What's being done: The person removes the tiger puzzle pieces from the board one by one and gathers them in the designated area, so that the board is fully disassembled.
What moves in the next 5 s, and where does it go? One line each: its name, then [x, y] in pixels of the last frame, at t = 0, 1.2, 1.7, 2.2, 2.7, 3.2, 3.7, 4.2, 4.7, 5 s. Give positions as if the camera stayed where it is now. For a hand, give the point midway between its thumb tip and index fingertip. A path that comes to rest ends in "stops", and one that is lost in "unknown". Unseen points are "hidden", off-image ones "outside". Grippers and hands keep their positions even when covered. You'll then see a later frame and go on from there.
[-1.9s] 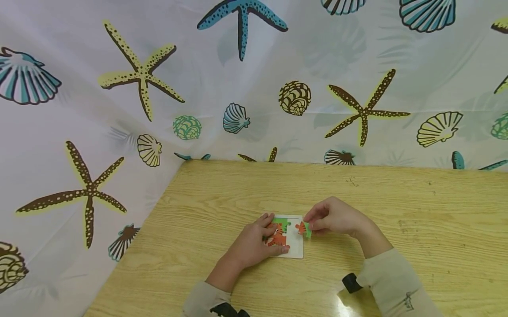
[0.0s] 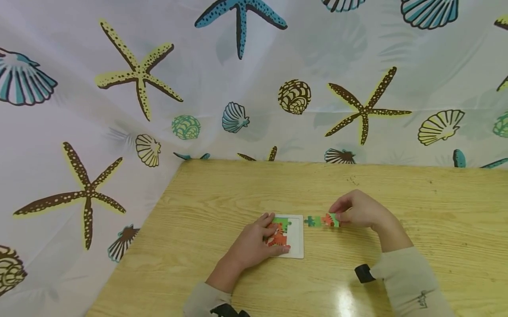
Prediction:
orange and green corner puzzle piece: [331, 220] [342, 219] [347, 218] [350, 220] [352, 220] stops
right hand: [312, 211] [323, 208] [327, 208] [330, 210] [330, 208] [331, 208] [333, 209] [336, 209] [335, 208] [328, 205]

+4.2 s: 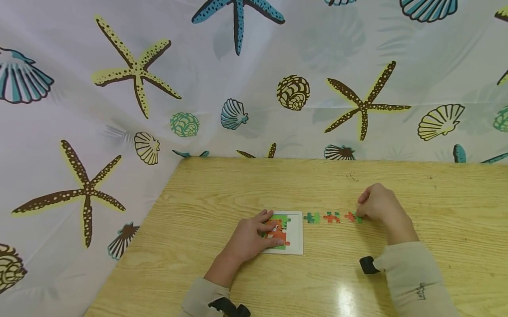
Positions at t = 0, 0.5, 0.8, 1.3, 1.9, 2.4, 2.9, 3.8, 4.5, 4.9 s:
right hand: [336, 206] [335, 205] [328, 201] [319, 202] [313, 202] [308, 202] [303, 204] [297, 206] [291, 208] [285, 211]

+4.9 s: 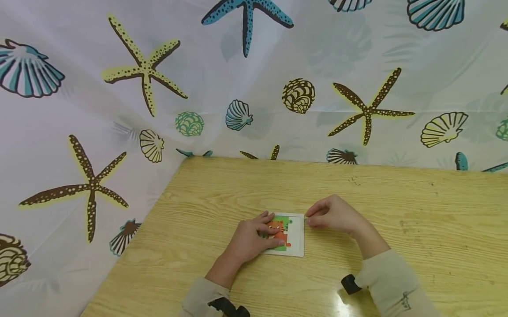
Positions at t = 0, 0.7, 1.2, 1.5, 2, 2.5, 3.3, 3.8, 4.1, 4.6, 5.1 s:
right hand: [288, 213] [281, 216] [277, 215] [274, 217] [274, 217] [273, 218] [273, 216] [272, 214] [272, 213] [273, 212] [277, 206]

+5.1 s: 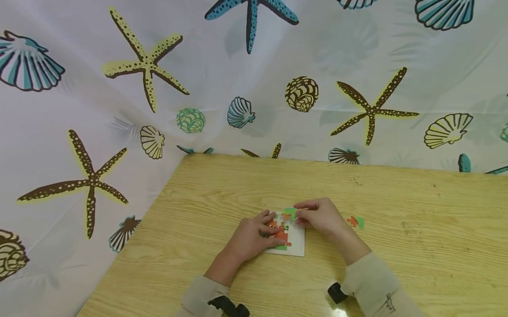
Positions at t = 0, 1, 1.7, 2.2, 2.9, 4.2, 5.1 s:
green puzzle piece with orange ear: [290, 214] [298, 224] [306, 227] [312, 229] [315, 231] stops
right hand: [278, 205] [285, 214] [292, 217] [297, 219] [299, 221] [300, 226] [302, 223]

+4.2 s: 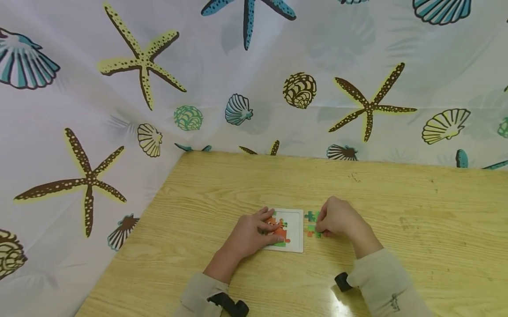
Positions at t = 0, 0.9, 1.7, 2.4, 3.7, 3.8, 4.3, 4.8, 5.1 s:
right hand: [298, 223] [301, 220] [291, 217] [283, 217] [273, 218] [272, 218] stops

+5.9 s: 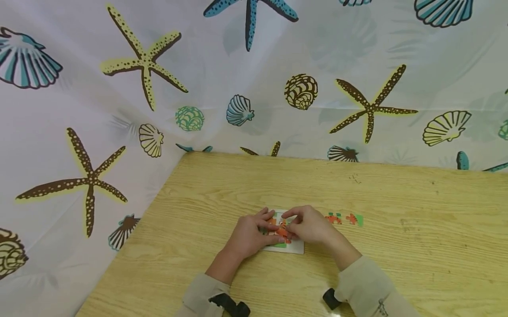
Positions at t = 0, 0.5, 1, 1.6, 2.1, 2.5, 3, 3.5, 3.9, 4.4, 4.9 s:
orange tiger face puzzle piece: [283, 229] [287, 225] [290, 226] [293, 226] [296, 225] [300, 224] [304, 222] [308, 222] [311, 221] [314, 219] [320, 220]
right hand: [269, 216] [273, 213] [276, 213] [279, 215] [283, 215] [286, 214] [290, 213] [293, 213] [297, 212] [301, 212] [307, 212]

